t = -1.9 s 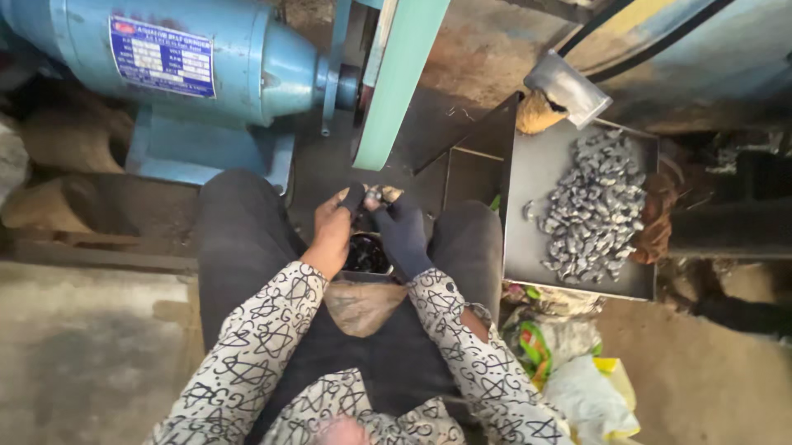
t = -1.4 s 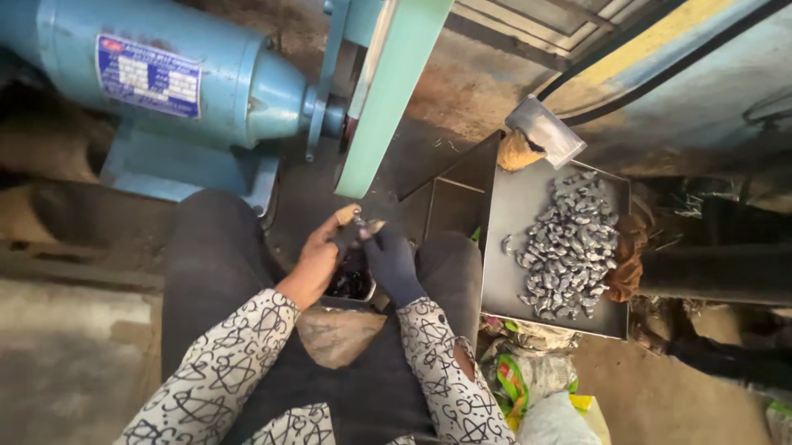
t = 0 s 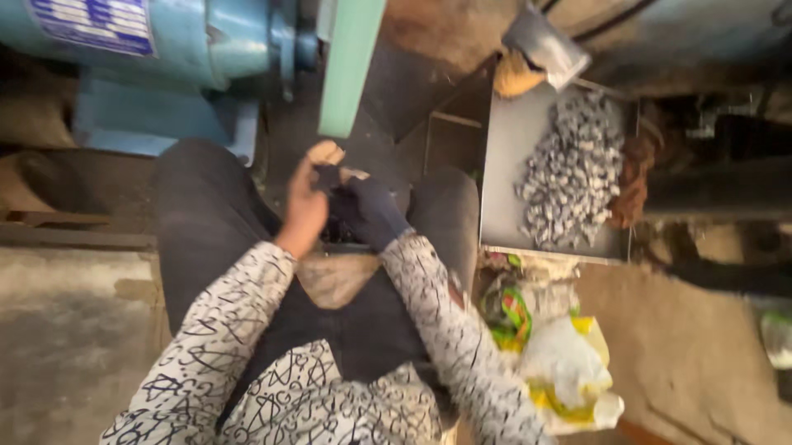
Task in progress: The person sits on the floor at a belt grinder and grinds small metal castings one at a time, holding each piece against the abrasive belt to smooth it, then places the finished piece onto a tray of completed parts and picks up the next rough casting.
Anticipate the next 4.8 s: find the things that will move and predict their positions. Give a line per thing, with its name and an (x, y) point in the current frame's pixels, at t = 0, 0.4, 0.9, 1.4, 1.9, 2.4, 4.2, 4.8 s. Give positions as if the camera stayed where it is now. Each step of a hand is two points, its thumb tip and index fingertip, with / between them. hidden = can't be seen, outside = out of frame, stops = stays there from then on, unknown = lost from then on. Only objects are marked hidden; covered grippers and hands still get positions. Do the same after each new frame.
small metal casting: (339, 173) (334, 180) (338, 146) (335, 176) (360, 143) (336, 165) hidden hidden
small metal casting: hidden hidden hidden hidden hidden hidden (349, 170) (326, 188)
left hand: (333, 187)/(333, 148) (333, 164)/(336, 153) (331, 163)/(341, 150) (327, 174)/(338, 168) (349, 170)/(355, 149) (332, 167)/(340, 155) (330, 173)/(341, 154) (327, 169)/(337, 166)
right hand: (345, 189)/(341, 178) (346, 182)/(334, 182) (347, 150)/(341, 158) (336, 184)/(339, 174) (367, 150)/(361, 151) (354, 158)/(353, 153) (368, 173)/(373, 164) (334, 181)/(328, 189)

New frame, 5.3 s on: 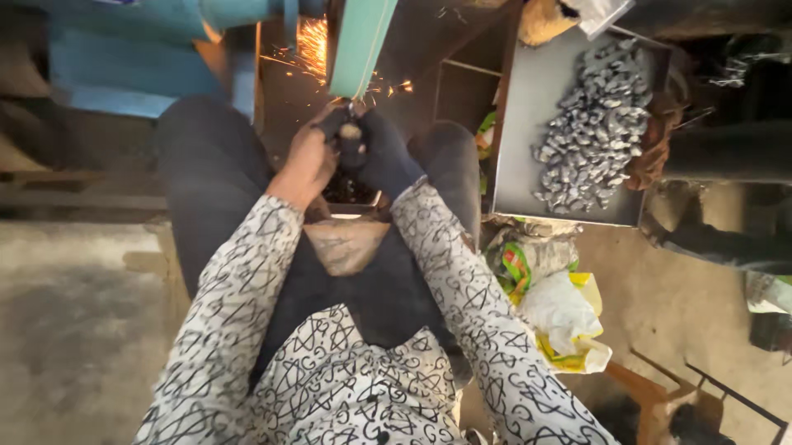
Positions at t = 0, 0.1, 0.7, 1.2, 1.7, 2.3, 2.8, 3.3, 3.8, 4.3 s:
small metal casting: (348, 106) (348, 111) (361, 101) (351, 135) (371, 111) (345, 113) hidden hidden hidden hidden
small metal casting: hidden hidden hidden hidden hidden hidden hidden (327, 156) (353, 107) (346, 137)
left hand: (337, 119)/(352, 106) (337, 119)/(350, 111) (358, 134)/(361, 106) (336, 130)/(345, 118) (349, 132)/(361, 112) (347, 124)/(352, 113) (348, 189)/(362, 154) (325, 131)/(329, 120) (343, 124)/(356, 104) (328, 128)/(335, 113)
right hand: (349, 112)/(341, 119) (351, 123)/(342, 128) (368, 106)/(361, 106) (353, 143)/(353, 137) (381, 113)/(371, 116) (348, 138)/(350, 130) (542, 117)/(548, 100) (336, 151)/(330, 156) (355, 113)/(348, 122) (350, 136)/(345, 137)

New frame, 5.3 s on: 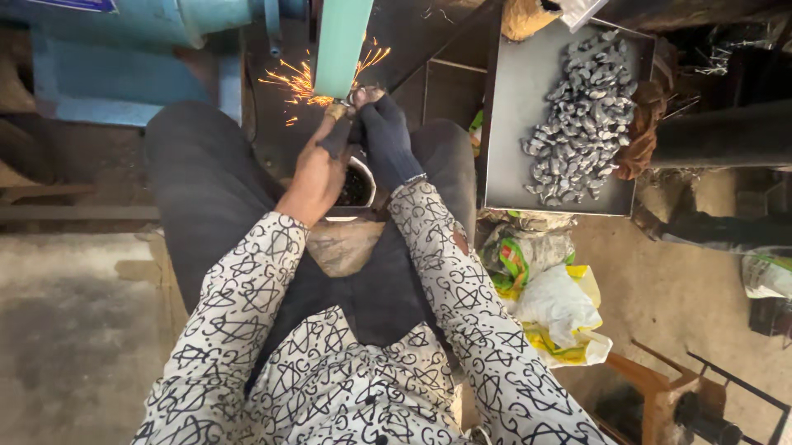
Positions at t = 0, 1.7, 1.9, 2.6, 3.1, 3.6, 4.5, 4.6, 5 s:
small metal casting: hidden hidden (326, 137) (331, 148) (333, 117) (336, 117) (349, 135) (342, 131) (346, 102)
left hand: (332, 118)/(345, 107) (356, 161)/(363, 145) (309, 132)/(319, 119) (322, 135)/(315, 114) (319, 122)/(335, 116) (325, 124)/(336, 113) (336, 133)/(340, 119) (329, 131)/(335, 120) (328, 120)/(341, 106)
right hand: (358, 99)/(352, 105) (483, 85)/(474, 81) (341, 147)/(349, 119) (341, 148)/(333, 149) (340, 120)/(331, 125) (337, 121)/(325, 122) (357, 128)/(347, 136) (347, 140)/(345, 136) (359, 96)/(351, 97)

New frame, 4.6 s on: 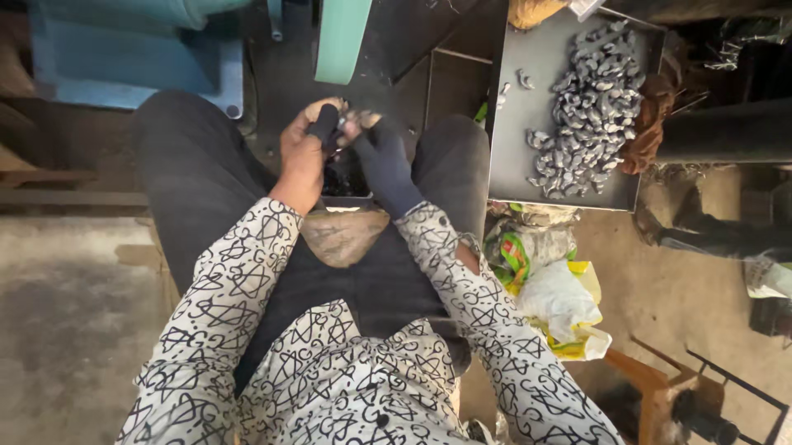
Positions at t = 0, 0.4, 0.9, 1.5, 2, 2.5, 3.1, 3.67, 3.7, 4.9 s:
small metal casting: (345, 120) (349, 90) (341, 126) hidden hidden hidden hidden hidden hidden hidden
small metal casting: (504, 95) (504, 95) (504, 95) (445, 102) (393, 109) (328, 132) (335, 105) (350, 93) (350, 91) (356, 121)
left hand: (332, 119)/(338, 109) (331, 108)/(345, 94) (337, 120)/(343, 104) (338, 184)/(348, 141) (344, 155)/(350, 120) (311, 117)/(322, 113) (330, 117)/(342, 107) (339, 114)/(349, 94) (342, 116)/(352, 94) (346, 142)/(350, 104)
right hand: (350, 128)/(348, 125) (362, 85)/(355, 86) (345, 129)/(342, 128) (455, 96)/(466, 70) (412, 99)/(409, 98) (327, 128)/(321, 134) (343, 120)/(340, 116) (358, 96)/(353, 99) (360, 96)/(355, 98) (361, 136)/(362, 131)

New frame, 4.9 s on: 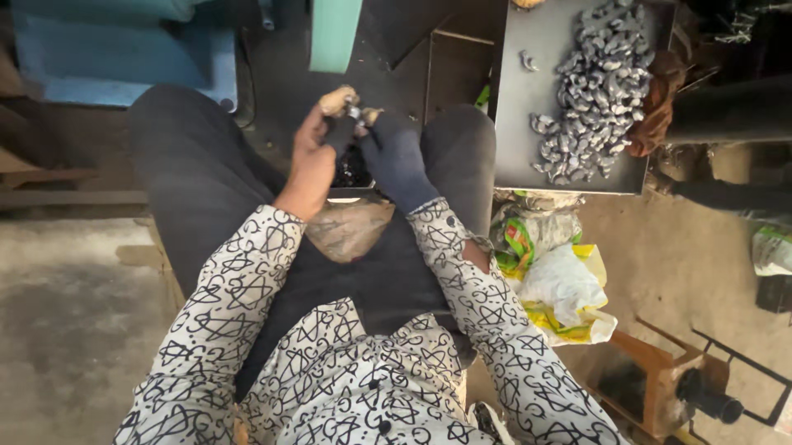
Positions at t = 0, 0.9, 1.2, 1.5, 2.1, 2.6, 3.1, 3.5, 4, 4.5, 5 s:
small metal casting: (528, 61) (407, 97) (361, 111) (320, 139) (329, 94) (348, 82) (337, 113) (346, 80) (339, 85) hidden hidden
left hand: (344, 133)/(347, 94) (341, 187)/(361, 159) (340, 134)/(345, 98) (308, 108)/(322, 107) (321, 98)/(337, 94) (334, 110)/(335, 87) (328, 108)/(332, 100) (333, 103)/(341, 83) (332, 93)/(340, 89) (345, 185)/(359, 144) (335, 135)/(334, 94)
right hand: (360, 126)/(361, 121) (515, 58)/(520, 44) (367, 117)/(362, 104) (327, 132)/(319, 140) (336, 103)/(333, 101) (354, 89)/(347, 93) (343, 115)/(340, 118) (356, 74)/(349, 78) (342, 106)/(337, 116) (502, 112)/(513, 96) (379, 89)/(381, 88)

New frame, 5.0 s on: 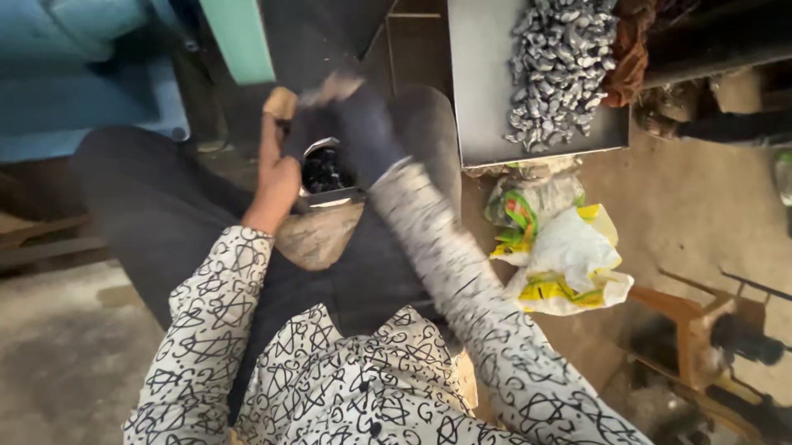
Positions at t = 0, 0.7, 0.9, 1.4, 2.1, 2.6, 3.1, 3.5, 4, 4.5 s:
small metal casting: (309, 96) (285, 92) (289, 110) (299, 82) (299, 78) (287, 89) hidden hidden hidden hidden
small metal casting: hidden hidden hidden hidden hidden hidden hidden hidden (293, 121) (289, 143)
left hand: (296, 142)/(287, 101) (275, 101)/(287, 84) (276, 111)/(287, 100) (292, 111)/(300, 89) (277, 105)/(291, 92) (279, 100)/(288, 96) (310, 181)/(314, 143) (360, 212)/(369, 171) (260, 115)/(269, 108) (276, 123)/(277, 104)
right hand: (329, 87)/(332, 86) (298, 89)/(289, 103) (291, 119)/(288, 113) (308, 87)/(303, 85) (307, 80)/(301, 85) (294, 113)/(294, 117) (379, 86)/(386, 59) (477, 88)/(480, 63) (301, 130)/(302, 101) (296, 133)/(288, 143)

